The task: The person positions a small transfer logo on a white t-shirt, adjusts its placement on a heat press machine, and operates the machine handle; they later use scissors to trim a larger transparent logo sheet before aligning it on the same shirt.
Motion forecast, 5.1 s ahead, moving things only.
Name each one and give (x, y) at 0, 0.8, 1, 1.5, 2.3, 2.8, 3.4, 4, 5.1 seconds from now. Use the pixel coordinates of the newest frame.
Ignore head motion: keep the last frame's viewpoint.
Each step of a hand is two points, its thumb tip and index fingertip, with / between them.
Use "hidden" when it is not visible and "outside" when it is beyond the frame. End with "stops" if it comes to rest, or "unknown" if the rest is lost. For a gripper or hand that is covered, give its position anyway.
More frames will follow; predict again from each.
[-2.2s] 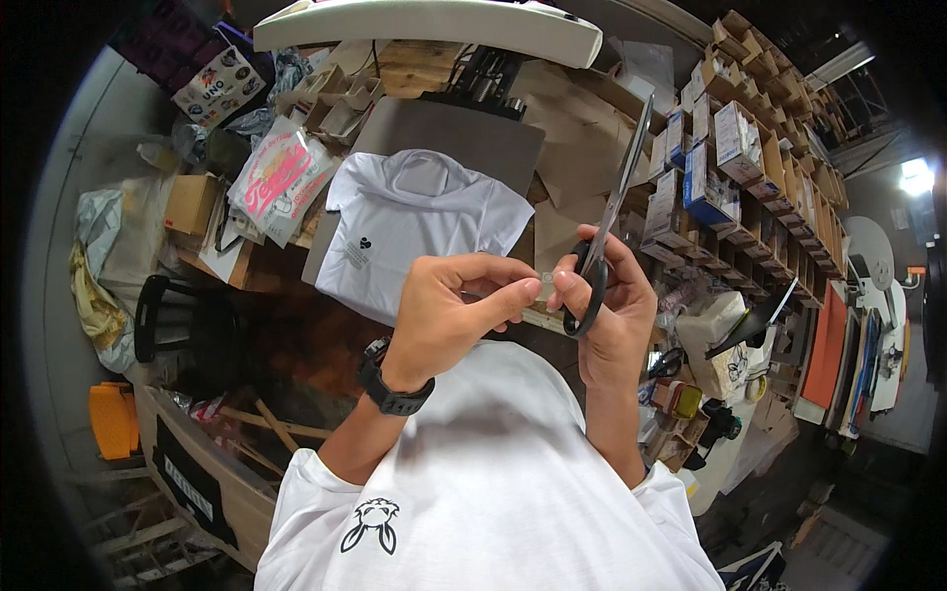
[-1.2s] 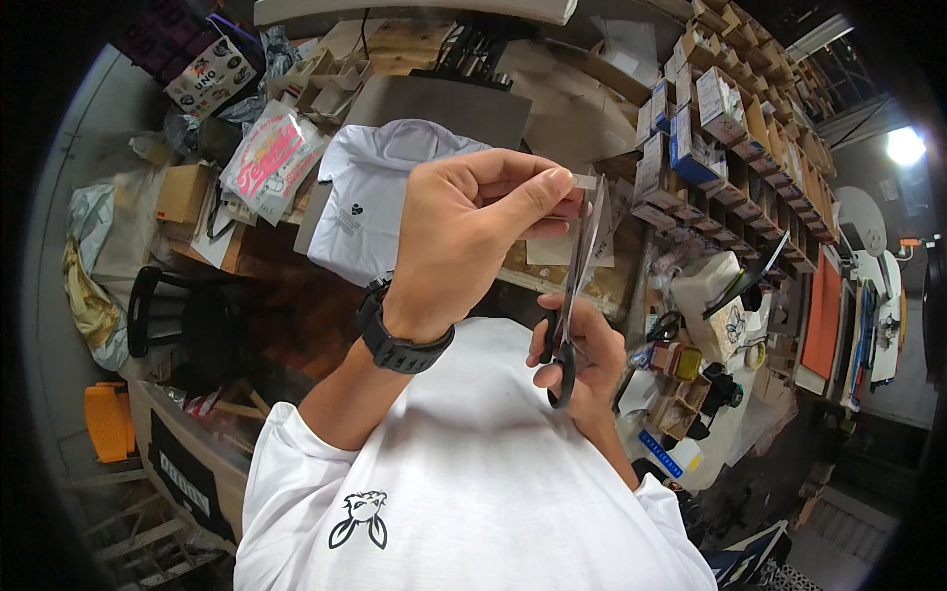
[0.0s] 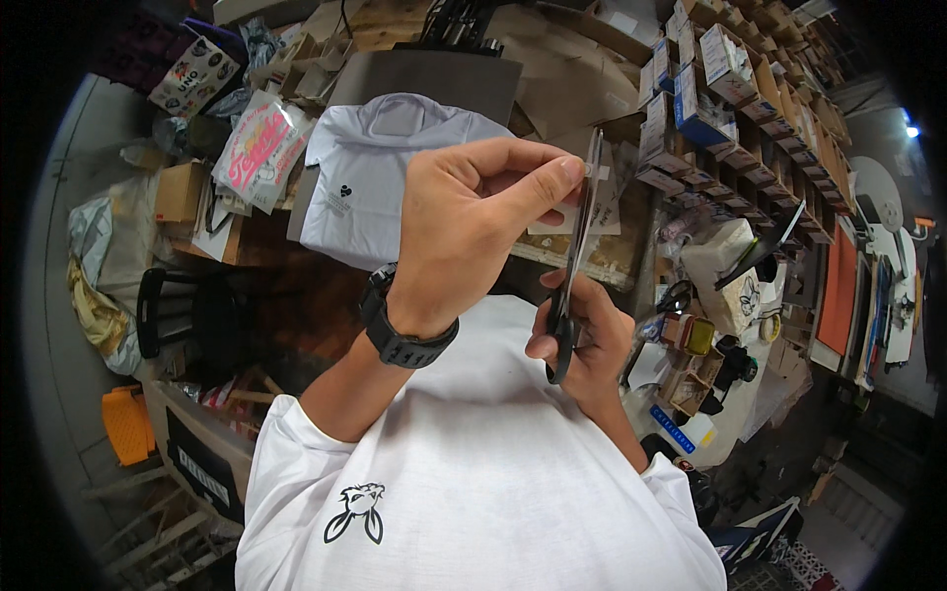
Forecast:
black-handled scissors: (573, 270) (621, 216) (610, 201) (610, 227) (593, 218) stops
tiny clear transfer label: (593, 171) (552, 150) (540, 170) (443, 201) (375, 230) hidden hidden hidden hidden
clear transfer sheet with heart logo: (340, 199) (340, 199) (340, 199) (340, 199) (340, 199) (354, 206) (402, 151) (366, 209) (364, 169)
small white t-shirt: (377, 174) (377, 174) (377, 174) (377, 174) (377, 174) (377, 174) (377, 174) (393, 183) (380, 155)
left hand: (567, 164)/(574, 168) (529, 149)/(543, 152) (523, 171)/(535, 177) (436, 261)/(441, 265) (369, 226)/(374, 230) (348, 217)/(347, 197) (389, 166)/(387, 166) (355, 222)/(356, 219) (357, 185)/(359, 184)
right hand: (509, 351)/(547, 274) (584, 234)/(621, 206) (592, 218)/(620, 202) (606, 240)/(613, 231) (378, 227)/(381, 234) (403, 218)/(407, 223) (413, 212)/(415, 220) (412, 126)/(419, 132) (378, 159)/(386, 171)

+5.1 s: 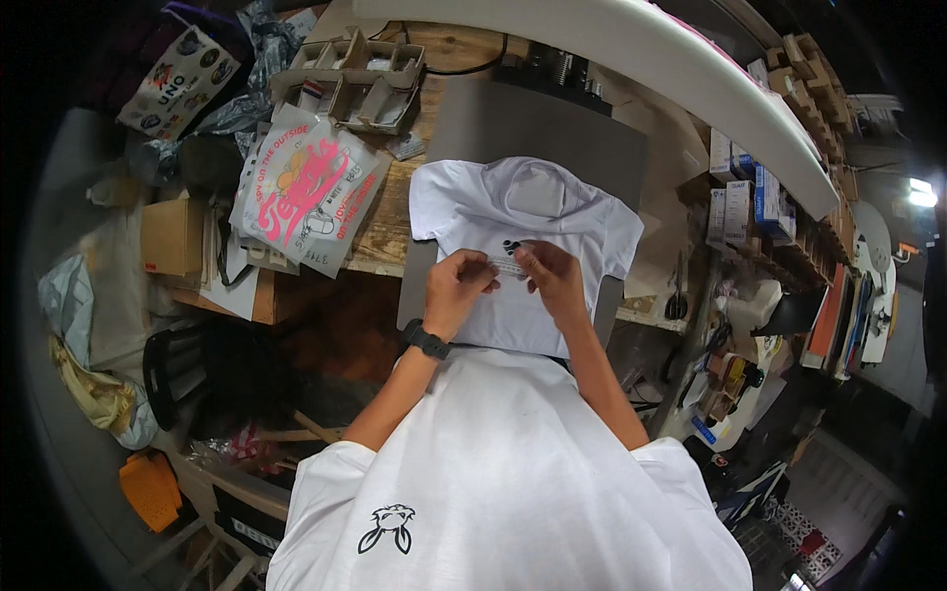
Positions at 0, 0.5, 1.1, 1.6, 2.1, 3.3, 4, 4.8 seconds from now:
clear transfer sheet with heart logo: (509, 259) (542, 222) (536, 183) (549, 240) (544, 244) (531, 245) (515, 285) (515, 285)
small white t-shirt: (518, 236) (526, 258) (521, 259) (521, 260) (518, 262) (521, 263) (520, 256) (514, 250)
left hand: (492, 271)/(490, 267) (512, 211)/(511, 192) (505, 212)/(506, 184) (505, 211)/(522, 183) (503, 213)/(521, 186) (509, 206)/(511, 178) (490, 205)/(508, 158) (498, 211)/(509, 160)
right hand: (523, 246)/(523, 254) (557, 228)/(554, 229) (546, 189)/(547, 194) (564, 246)/(562, 253) (558, 250)/(557, 256) (548, 253)/(548, 247) (550, 222)/(557, 172) (534, 277)/(545, 266)

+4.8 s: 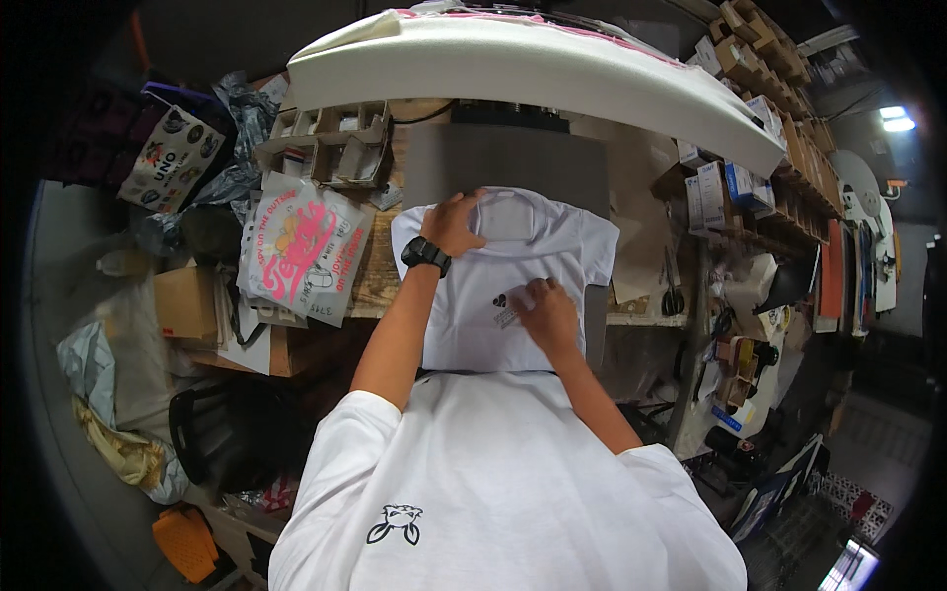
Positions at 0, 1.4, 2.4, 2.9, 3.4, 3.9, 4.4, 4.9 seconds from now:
clear transfer sheet with heart logo: (505, 309) (500, 217) stops
left hand: (478, 243)/(480, 193) (477, 240)/(484, 188) (480, 240)/(484, 191) (479, 244)/(491, 217) stops
right hand: (521, 298)/(531, 286) (513, 219)/(520, 220) (513, 212)/(523, 213) (514, 214)/(530, 209) (515, 247)/(519, 225) stops

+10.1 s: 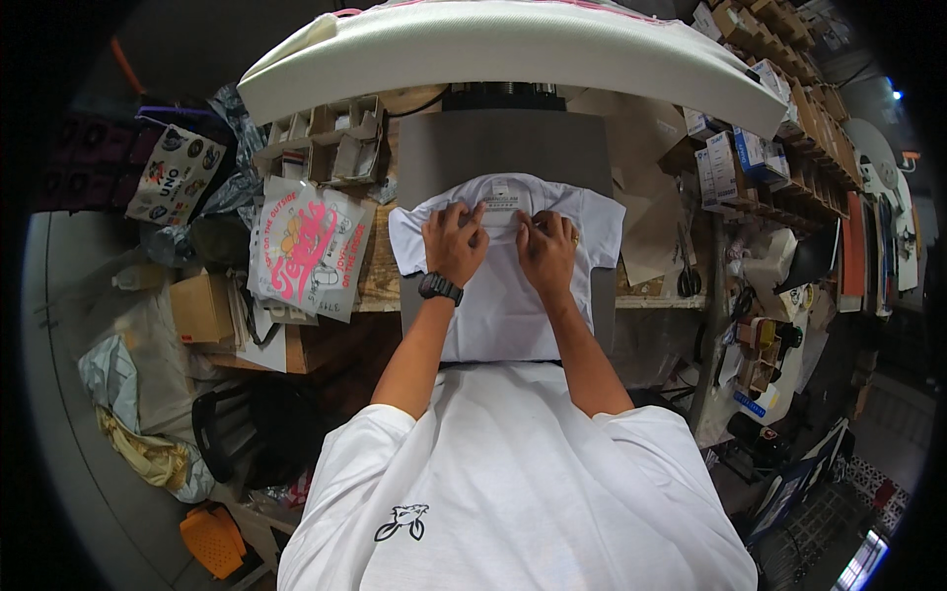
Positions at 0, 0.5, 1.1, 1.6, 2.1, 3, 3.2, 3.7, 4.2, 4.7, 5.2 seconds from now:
clear transfer sheet with heart logo: (502, 201) (500, 202) (489, 209) (490, 113) stops
small white t-shirt: (500, 269) (500, 269) (500, 269) (504, 270) (509, 262) (509, 221) (503, 208) (503, 191) (504, 191) (499, 263) (499, 263)
red and white heat press top with handle: (511, 43) (511, 43) (511, 43) (511, 43) (511, 43) (511, 43) (511, 43) (511, 43) (511, 43) (511, 43) (522, 22)
gray sliding heat press platen: (505, 229) (505, 229) (505, 229) (505, 229) (505, 229) (505, 229) (501, 183) (496, 168) (493, 168) (498, 160) (498, 160)
left hand: (478, 230)/(485, 206) (478, 230)/(484, 205) (479, 228)/(484, 204) (483, 224)/(475, 186) (481, 219)/(475, 166) (480, 234)/(473, 221) (505, 303)/(504, 313) (498, 269)/(506, 272) (505, 273)/(510, 281) (504, 270)/(510, 277) (505, 262)/(509, 268)
right hand: (524, 228)/(523, 214) (520, 230)/(523, 211) (522, 228)/(524, 210) (525, 227)/(540, 193) (525, 218)/(539, 167) (522, 177)/(533, 128) (523, 163)/(535, 120) (518, 132)/(517, 106) (520, 115)/(518, 94) (555, 189)/(556, 177) unknown

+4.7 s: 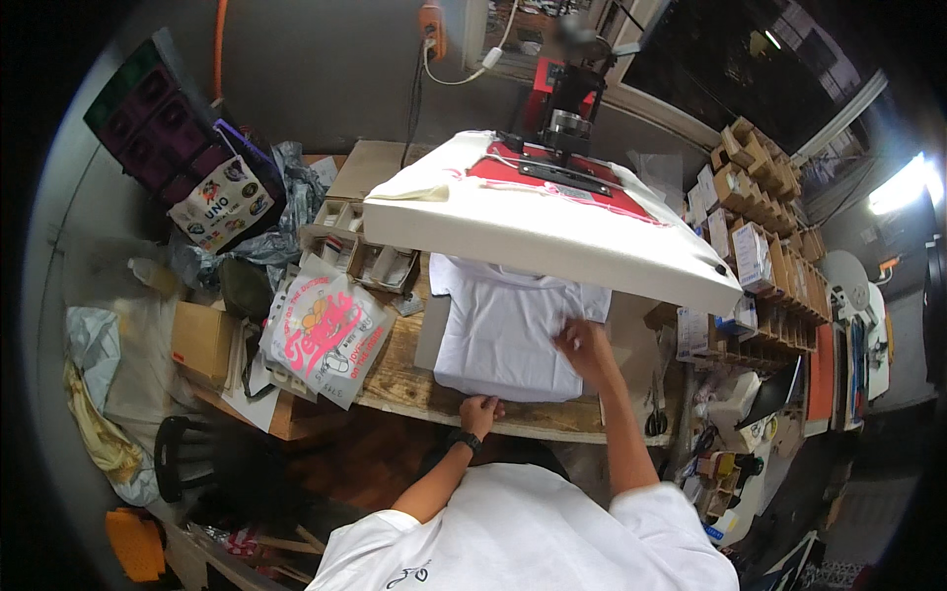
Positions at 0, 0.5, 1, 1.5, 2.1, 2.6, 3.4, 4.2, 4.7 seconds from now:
red and white heat press top with handle: (555, 189) (560, 182) (506, 265) (489, 248) (522, 246) (527, 271) (485, 266) (521, 273) (521, 272)
left hand: (496, 396)/(498, 403) (497, 389)/(499, 395) (502, 390)/(502, 397) (567, 389)/(545, 374) (548, 379)/(540, 372) (487, 388)/(496, 370) (418, 467)/(417, 465) (444, 483)/(442, 478) (448, 487)/(445, 481)

